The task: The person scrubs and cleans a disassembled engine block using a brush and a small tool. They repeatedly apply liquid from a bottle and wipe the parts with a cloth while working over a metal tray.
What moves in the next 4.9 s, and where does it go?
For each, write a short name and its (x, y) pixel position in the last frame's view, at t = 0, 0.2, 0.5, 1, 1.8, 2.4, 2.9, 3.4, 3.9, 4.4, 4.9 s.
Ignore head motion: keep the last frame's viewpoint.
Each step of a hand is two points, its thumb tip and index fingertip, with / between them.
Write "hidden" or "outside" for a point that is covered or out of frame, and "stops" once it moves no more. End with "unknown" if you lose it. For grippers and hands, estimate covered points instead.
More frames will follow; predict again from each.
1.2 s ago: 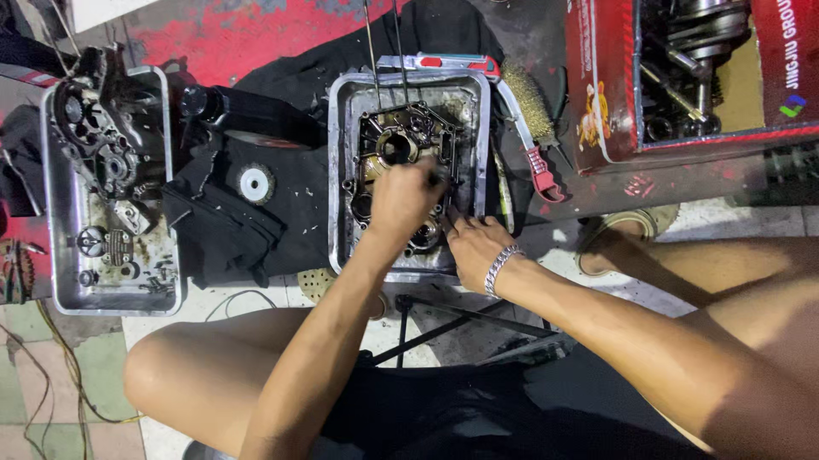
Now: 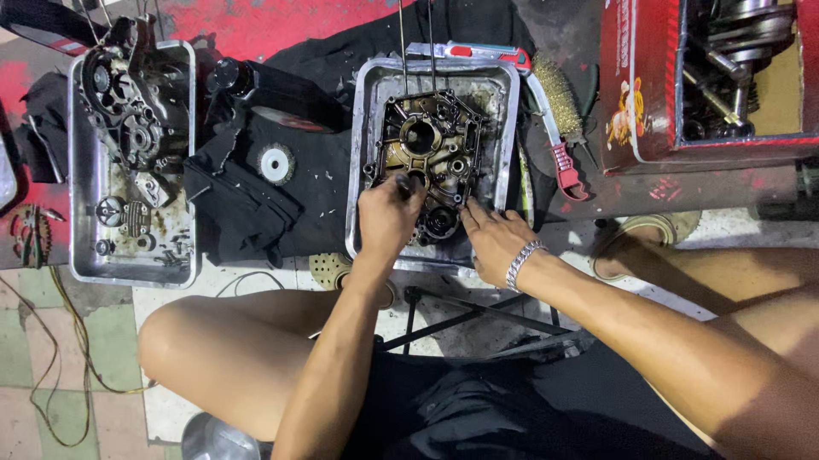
small dark-handled cleaning brush: (404, 185) (386, 198) (403, 216) (426, 245) (425, 208) (425, 187) (446, 142) (443, 153) (446, 169) (468, 163) (471, 115)
left hand: (416, 189)/(414, 191) (407, 195)/(401, 203) (417, 210)/(413, 214) (435, 243)/(436, 226) (437, 199)/(436, 197) (451, 183)/(446, 170) (455, 164)/(443, 152) (454, 169)/(445, 162) (455, 178)/(462, 164) (462, 179)/(469, 161) (480, 126)/(473, 122)
right hand: (483, 260)/(467, 206) (483, 261)/(468, 204) (483, 262)/(468, 206) (483, 264)/(467, 204) (482, 261)/(466, 205) (483, 263)/(468, 213) (481, 265)/(465, 209) (479, 265)/(465, 214) (481, 264)/(474, 231) (482, 270)/(473, 236) (478, 268)/(460, 213)

